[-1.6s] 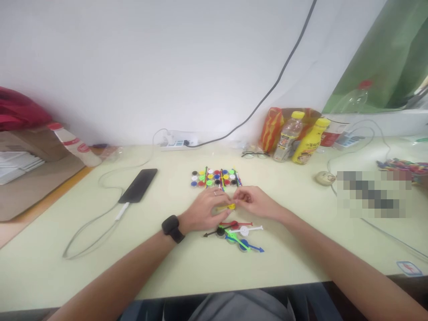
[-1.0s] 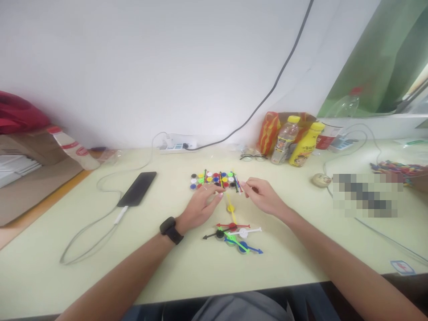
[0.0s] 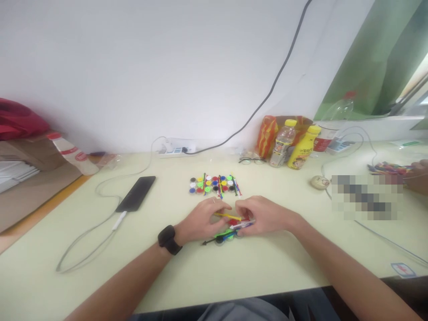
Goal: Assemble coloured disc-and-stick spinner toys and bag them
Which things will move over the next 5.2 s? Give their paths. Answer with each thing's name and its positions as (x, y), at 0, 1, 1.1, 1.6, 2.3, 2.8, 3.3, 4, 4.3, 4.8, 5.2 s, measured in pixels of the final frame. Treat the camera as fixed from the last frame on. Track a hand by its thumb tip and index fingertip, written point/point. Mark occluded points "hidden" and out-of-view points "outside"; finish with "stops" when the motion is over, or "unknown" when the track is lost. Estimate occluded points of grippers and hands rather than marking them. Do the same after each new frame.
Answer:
black spinner toy: (219, 239) (216, 221) (213, 228) stops
green spinner toy: (227, 236) (233, 227) (227, 228) stops
clear plastic zip bag: hidden hidden hidden (238, 153) (247, 152) (222, 171) (223, 173) (216, 158) (219, 159) (221, 155) (223, 159)
left hand: (230, 220)/(234, 213) (231, 232)/(235, 207) (228, 222)/(232, 203) (223, 198)/(227, 195) (221, 152)/(219, 139) (216, 156)/(215, 158) (217, 171)/(219, 166) (199, 156)/(196, 159) (203, 158)/(200, 155) (209, 148)/(208, 148) (214, 149)/(211, 140)
right hand: (241, 235)/(247, 220) (242, 174)/(239, 169) (240, 172)/(237, 166) (235, 169)/(231, 162) (246, 142)/(247, 140) (228, 159)/(238, 166) (231, 164)/(246, 170) (236, 163)/(232, 149) (234, 147)/(242, 152) (236, 135)/(223, 152) (236, 135)/(212, 153)

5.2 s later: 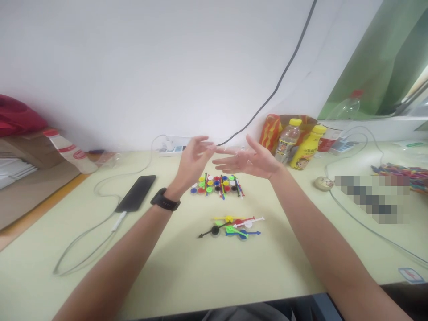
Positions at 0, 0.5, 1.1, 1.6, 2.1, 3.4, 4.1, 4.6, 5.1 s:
yellow spinner toy: (229, 219) (229, 219) (229, 219) (227, 213) (242, 148) (198, 176) (198, 180) (201, 186) (208, 184)
red spinner toy: (238, 221) (238, 221) (238, 221) (238, 221) (238, 221) (238, 221) (243, 190) (240, 161) (232, 166)
clear plastic zip bag: (226, 159) (225, 163) (203, 160) (205, 164) (210, 168) (204, 167) (207, 171) (212, 175) (219, 175)
left hand: (217, 148)/(213, 139) (228, 180)/(236, 150) (208, 172)/(203, 145) (212, 176)/(208, 148) (216, 184)/(218, 155) (210, 170)/(216, 156) (210, 173)/(218, 160) (218, 180)/(228, 168) (225, 179)/(234, 169)
right hand: (240, 133)/(215, 152) (228, 138)/(215, 170) (238, 223)/(239, 214) (237, 216)/(236, 213) (247, 150)/(248, 154) (246, 231)/(242, 219) (246, 190)/(248, 191) (246, 158)/(245, 164) (237, 159)/(238, 160)

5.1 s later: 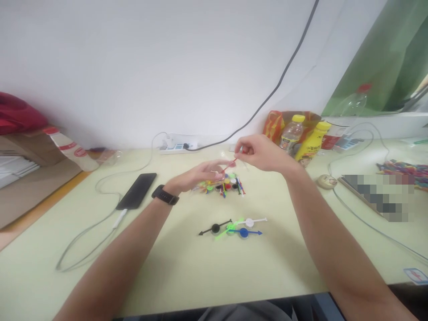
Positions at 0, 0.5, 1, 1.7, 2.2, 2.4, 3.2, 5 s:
yellow spinner toy: (208, 183) (214, 185) (218, 186) (220, 185) (205, 169) (207, 168) hidden hidden
red spinner toy: (232, 164) (232, 167) (224, 179) (227, 178) (201, 166) (205, 168) (226, 181) hidden
black spinner toy: (215, 227) (215, 227) (215, 227) (215, 227) (215, 227) (214, 229) (246, 156) hidden
green spinner toy: (231, 227) (231, 227) (231, 227) (231, 227) (231, 227) (231, 227) (231, 227) (218, 178)
clear plastic zip bag: (219, 173) (224, 174) (228, 174) (229, 173) (204, 158) (207, 157) (232, 183) (222, 184)
left hand: (225, 177)/(235, 167) (228, 178)/(238, 168) (233, 174)/(241, 171) (225, 177)/(232, 176) (209, 157)/(209, 155) (213, 161)/(212, 155) (239, 197)/(242, 188) (232, 182)/(230, 176)
right hand: (238, 156)/(239, 158) (234, 155)/(237, 156) (234, 151)/(241, 158) (248, 148)/(245, 147) (232, 220)/(233, 216) (228, 227)/(228, 225) (250, 145)/(251, 147) (222, 173)/(223, 173)

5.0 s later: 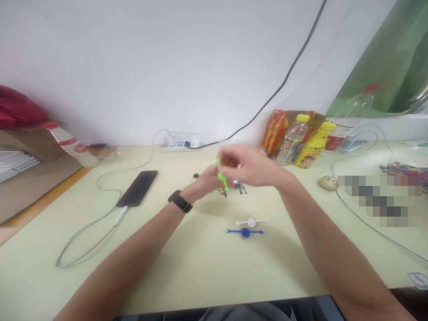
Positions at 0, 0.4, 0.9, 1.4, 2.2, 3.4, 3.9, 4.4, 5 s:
black spinner toy: hidden (236, 175) (219, 161) (217, 159) (231, 167) hidden (231, 170) hidden hidden
green spinner toy: (221, 177) (246, 140) (220, 155) (221, 160) (234, 172) hidden (233, 177) (240, 197) (231, 215)
white spinner toy: (251, 223) (251, 223) (251, 223) (249, 220) (244, 148) hidden (239, 185) (247, 200) (237, 210)
blue spinner toy: (245, 233) (245, 233) (245, 233) (245, 233) (245, 233) (229, 173) (248, 159) (249, 194) (242, 209)
clear plastic zip bag: (224, 183) (233, 179) (222, 163) (220, 164) (232, 177) (231, 181) (234, 181) (241, 198) (235, 209)
left hand: (235, 181)/(233, 175) (244, 188)/(243, 177) (229, 161)/(229, 162) (231, 164)/(227, 159) (242, 180)/(240, 171) (237, 180)/(235, 175) (242, 181)/(240, 176) (249, 204)/(246, 193) (234, 204)/(236, 194)
right hand: (225, 172)/(227, 172) (252, 135)/(255, 138) (238, 171)/(242, 176) (241, 220)/(230, 227) (247, 139)/(241, 140) (231, 164)/(233, 163) (244, 148)/(248, 151) (270, 123)/(270, 136) (241, 197)/(235, 189)

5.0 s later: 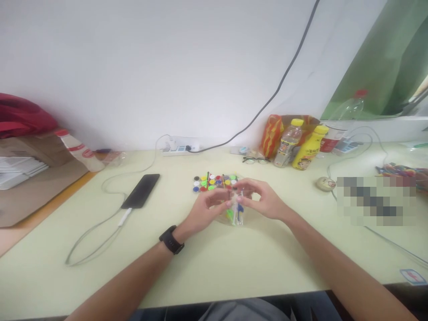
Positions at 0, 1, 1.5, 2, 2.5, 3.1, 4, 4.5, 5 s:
yellow spinner toy: hidden (227, 239) (238, 245) (241, 246) (232, 242) (227, 236) (225, 235) (225, 233) (229, 235)
red spinner toy: hidden (221, 229) (229, 237) (230, 242) (223, 231) (218, 227) (216, 226) (217, 223) (220, 227)
black spinner toy: hidden (225, 219) (230, 226) (230, 229) (227, 221) (223, 218) (220, 216) (221, 214) (223, 217)
green spinner toy: (230, 214) (232, 230) (240, 235) (240, 235) (234, 230) (229, 226) (227, 224) (228, 223) (231, 225)
white spinner toy: (235, 210) (236, 221) (242, 226) (241, 225) (238, 222) (233, 218) (231, 217) (231, 214) (234, 216)
blue spinner toy: (240, 209) (242, 221) (247, 222) (246, 223) (244, 223) (240, 219) stops
clear plastic zip bag: (233, 209) (231, 224) (236, 229) (237, 231) (233, 225) (228, 220) (226, 218) (227, 216) (230, 219)
left hand: (233, 204)/(234, 195) (229, 204)/(228, 198) (232, 207)/(231, 201) (232, 212)/(232, 205) (230, 204)/(228, 199) (223, 196)/(222, 193) (217, 189)/(219, 192) (221, 193)/(219, 189) (221, 196)/(220, 191)
right hand: (239, 197)/(234, 190) (237, 202)/(235, 202) (236, 204)/(234, 202) (235, 205)/(234, 202) (241, 207)/(234, 200) (237, 193)/(234, 192) (241, 189)/(234, 193) (237, 192)/(236, 190) (237, 193)/(237, 191)

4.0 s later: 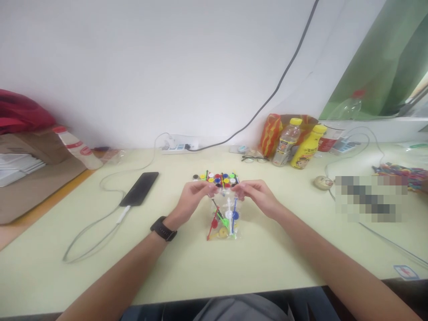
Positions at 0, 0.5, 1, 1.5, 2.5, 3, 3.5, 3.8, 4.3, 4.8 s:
yellow spinner toy: (223, 233) (223, 230) (227, 233) (224, 229) (223, 225) (223, 224) (226, 220) (225, 222) (222, 223) (227, 223)
red spinner toy: (214, 224) (215, 221) (218, 224) (216, 221) (215, 217) (215, 215) (217, 213) (216, 215) (214, 214) (219, 216)
black spinner toy: (219, 214) (219, 212) (221, 215) (220, 212) (219, 208) (220, 207) (221, 204) (220, 205) (219, 206) (223, 207)
green spinner toy: (225, 222) (226, 220) (229, 223) (227, 219) (225, 216) (225, 215) (227, 211) (226, 213) (224, 214) (229, 214)
white spinner toy: (229, 215) (229, 212) (232, 214) (230, 211) (228, 208) (228, 207) (230, 203) (229, 204) (228, 206) (232, 206)
blue spinner toy: (235, 215) (235, 213) (238, 215) (236, 212) (235, 209) (234, 208) (236, 205) (234, 206) (233, 207) (237, 208)
left hand: (215, 187)/(218, 190) (219, 191)/(218, 187) (220, 194)/(219, 189) (218, 192)/(219, 190) (217, 192)/(217, 190) (217, 190)/(216, 191) (216, 192)/(217, 190) (220, 195)/(220, 188) stops

